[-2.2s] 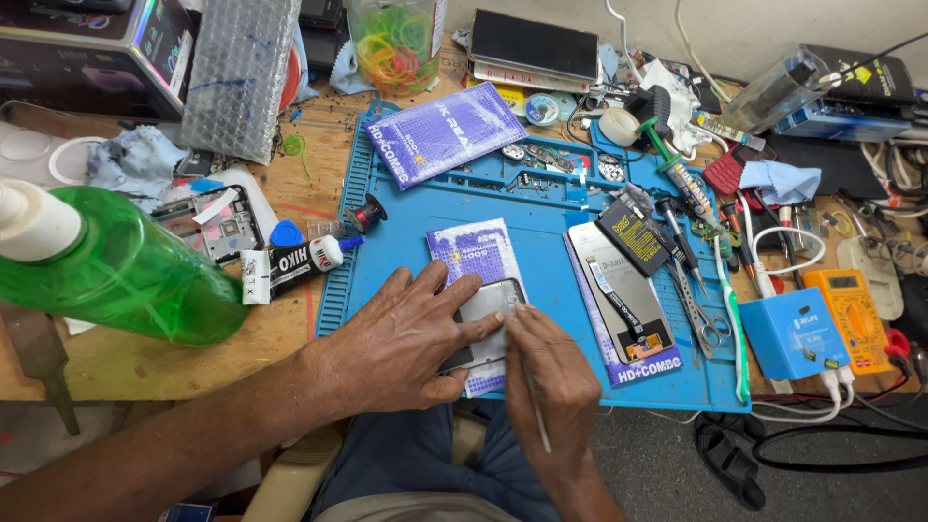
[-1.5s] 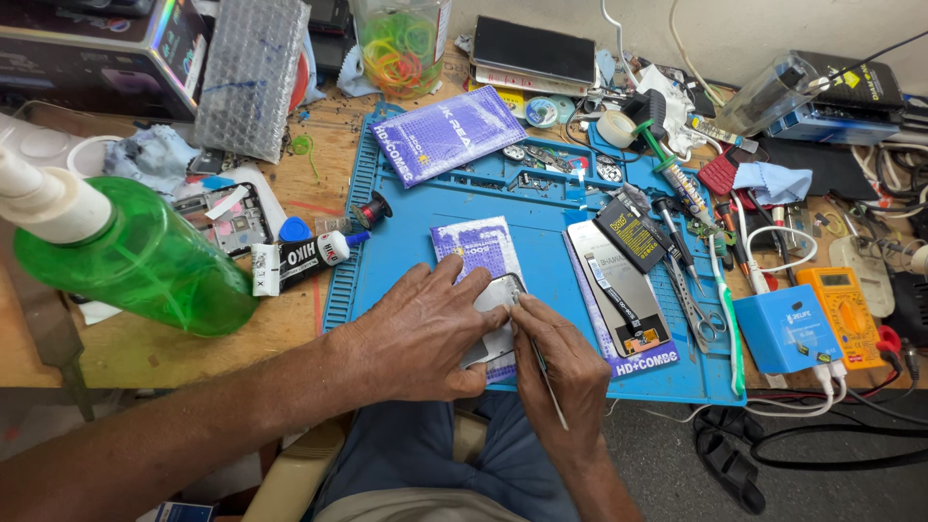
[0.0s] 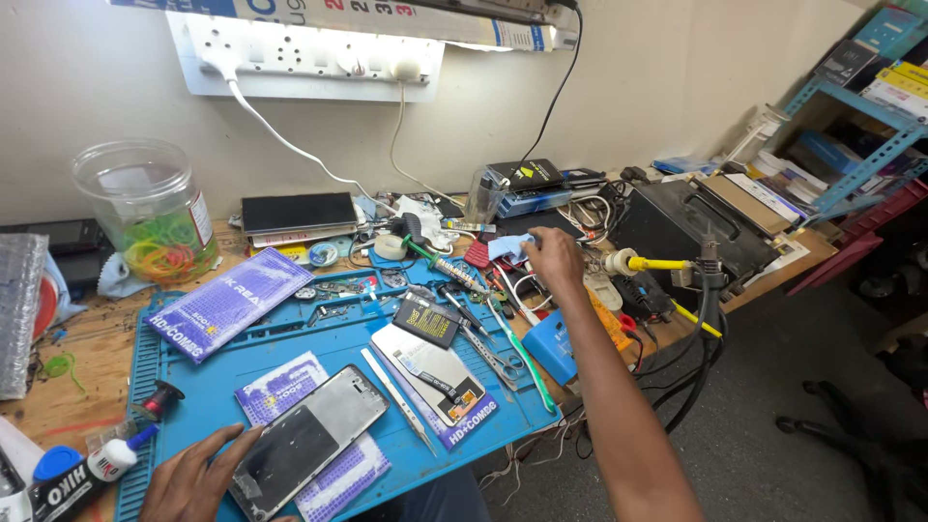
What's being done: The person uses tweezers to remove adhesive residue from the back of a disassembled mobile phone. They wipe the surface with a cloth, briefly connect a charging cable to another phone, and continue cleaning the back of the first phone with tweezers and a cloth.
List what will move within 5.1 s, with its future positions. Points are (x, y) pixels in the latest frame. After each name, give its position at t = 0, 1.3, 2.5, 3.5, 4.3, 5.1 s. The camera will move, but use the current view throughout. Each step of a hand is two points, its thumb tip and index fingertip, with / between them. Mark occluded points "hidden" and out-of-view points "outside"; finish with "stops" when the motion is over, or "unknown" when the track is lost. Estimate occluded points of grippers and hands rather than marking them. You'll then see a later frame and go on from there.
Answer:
disassembled phone frame: (309, 442) (296, 431) (292, 440) (312, 412) (307, 422) (297, 424)
metal tweezers: (399, 400) (399, 400) (399, 400) (399, 400) (399, 400) (453, 339)
crumpled white wiping cloth: hidden (278, 408) (340, 377) (356, 362) (362, 375) (314, 259)
light blue cloth: (509, 248) (496, 229) stops
left hand: (285, 508)/(251, 429) (274, 503)/(226, 411) (253, 517)/(212, 428) (317, 464)/(312, 400) (314, 464)/(307, 401) (301, 472)/(310, 402)
right hand: (521, 244)/(530, 231) (280, 414)/(265, 410) (346, 380)/(338, 373) (363, 372)/(381, 377) (363, 378)/(380, 378) (431, 372)/(435, 320)

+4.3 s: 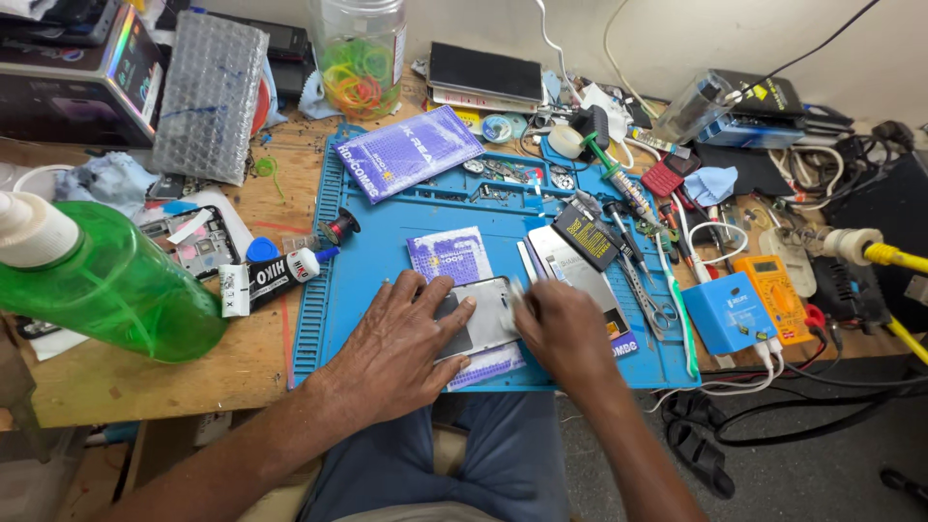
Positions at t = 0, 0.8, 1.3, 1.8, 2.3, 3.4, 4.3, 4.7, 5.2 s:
metal tweezers: (528, 264) (616, 290) (559, 360) (548, 354) (543, 367) (540, 364) stops
crumpled white wiping cloth: (515, 294) (517, 158) stops
left hand: (462, 364)/(468, 302) (449, 366)/(471, 304) (434, 374)/(459, 301) stops
right hand: (516, 297)/(530, 303) (597, 322)/(618, 268) (513, 326)/(514, 305) (503, 321)/(503, 301) (498, 326)/(497, 305) stops

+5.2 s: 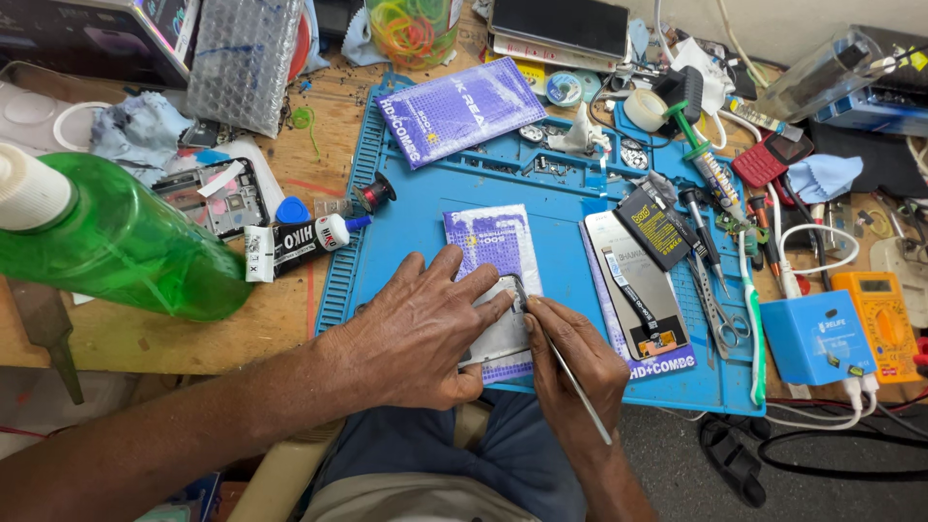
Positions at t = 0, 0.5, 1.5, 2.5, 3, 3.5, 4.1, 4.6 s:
metal tweezers: (570, 374) (570, 381) (563, 389) (560, 384) (565, 380) (563, 381) (564, 396) (559, 404)

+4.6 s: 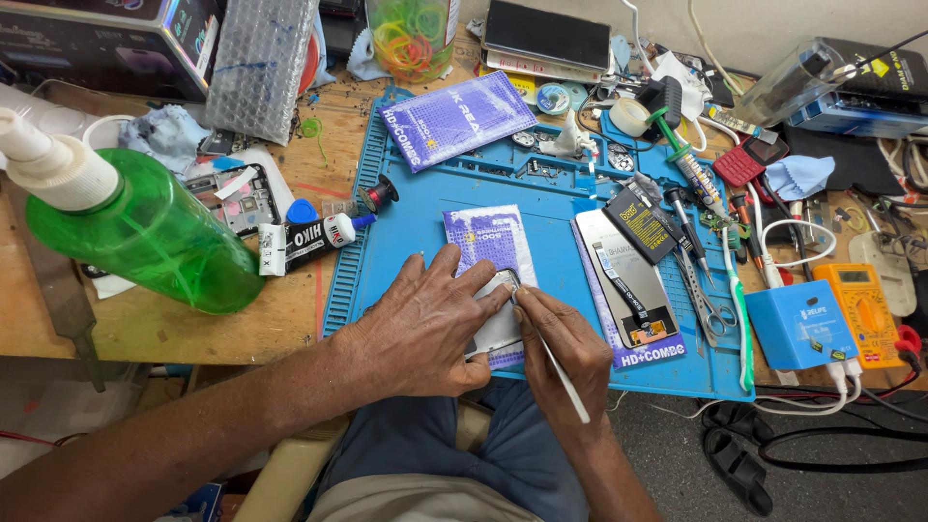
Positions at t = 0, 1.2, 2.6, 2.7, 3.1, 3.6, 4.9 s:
disassembled phone frame: (474, 316) (482, 310) (470, 294) (457, 296) (476, 293) (480, 312) (481, 296)
metal tweezers: (554, 358) (566, 312) (566, 312) (566, 312) (566, 312) (566, 312) (568, 273)
crumpled white wiping cloth: (568, 139) (583, 137) (548, 273) (511, 294) (572, 312) (600, 286) (600, 286)
left hand: (474, 363)/(495, 286) (468, 368)/(481, 278) (445, 356)/(439, 253) (450, 347)/(443, 247) (464, 345)/(456, 263) (465, 314)/(461, 279) (451, 338)/(466, 296)
right hand: (521, 313)/(521, 289) (580, 140)/(593, 122) (545, 288)/(530, 278) (529, 321)/(507, 304) (592, 317)/(586, 297) (464, 409)/(503, 346) (566, 257)/(584, 260)

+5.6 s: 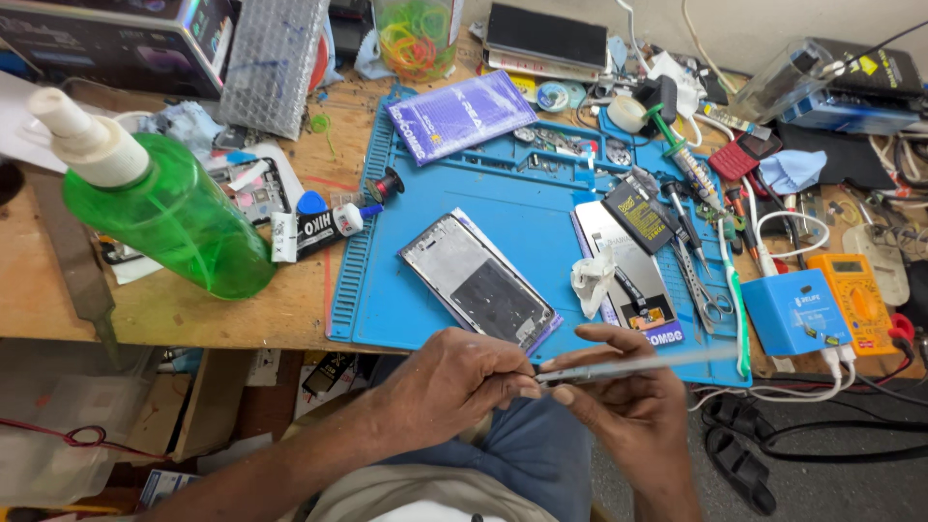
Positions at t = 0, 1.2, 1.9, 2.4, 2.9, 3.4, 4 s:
disassembled phone frame: (477, 286) (462, 283) (459, 278) (461, 284) (459, 286) (458, 285) (452, 276)
metal tweezers: (631, 364) (567, 303) (555, 284) (562, 290) (554, 292) (554, 281) (577, 284)
left hand: (537, 391)/(520, 388) (486, 362)/(505, 310) (485, 361)/(503, 309) (484, 361)/(501, 311) (483, 361)/(499, 310) (482, 363)/(499, 310) (473, 355)/(498, 306)
right hand: (563, 384)/(587, 331) (525, 303)/(529, 281) (522, 296)/(525, 277) (527, 289)/(529, 274) (526, 288)/(529, 272) (525, 284)/(526, 270) (518, 294)/(522, 279)

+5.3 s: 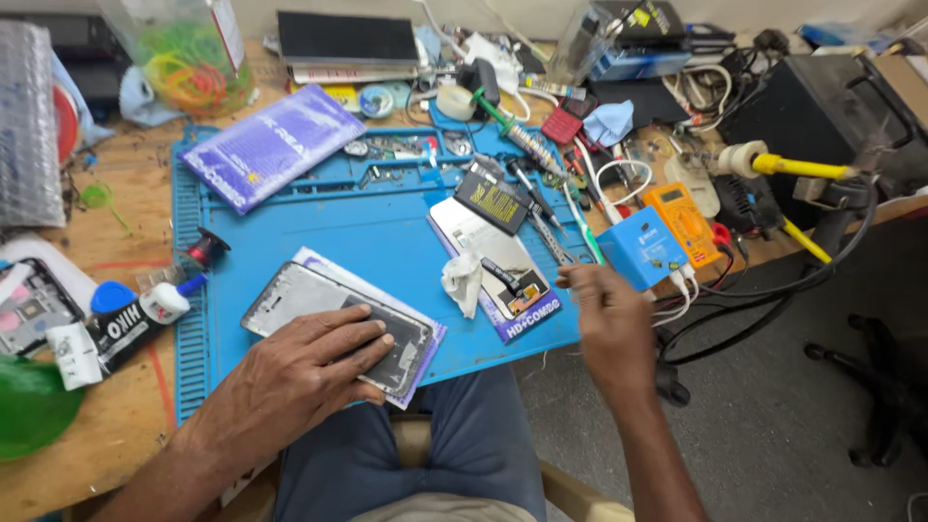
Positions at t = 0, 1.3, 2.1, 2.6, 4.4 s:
disassembled phone frame: (336, 328) (361, 331) (358, 335) (366, 326) (366, 326)
replacement screen on purple sleeve: (496, 268) (492, 278) (515, 302) (323, 153) (519, 171)
left hand: (375, 401)/(386, 344) (387, 413)/(393, 357) (391, 424)/(394, 361) (322, 365)/(308, 314) (511, 249)/(495, 188)
right hand: (573, 276)/(564, 269) (486, 325)/(534, 269) (532, 285)/(530, 281) (338, 150)/(347, 173) (587, 371)/(583, 372)

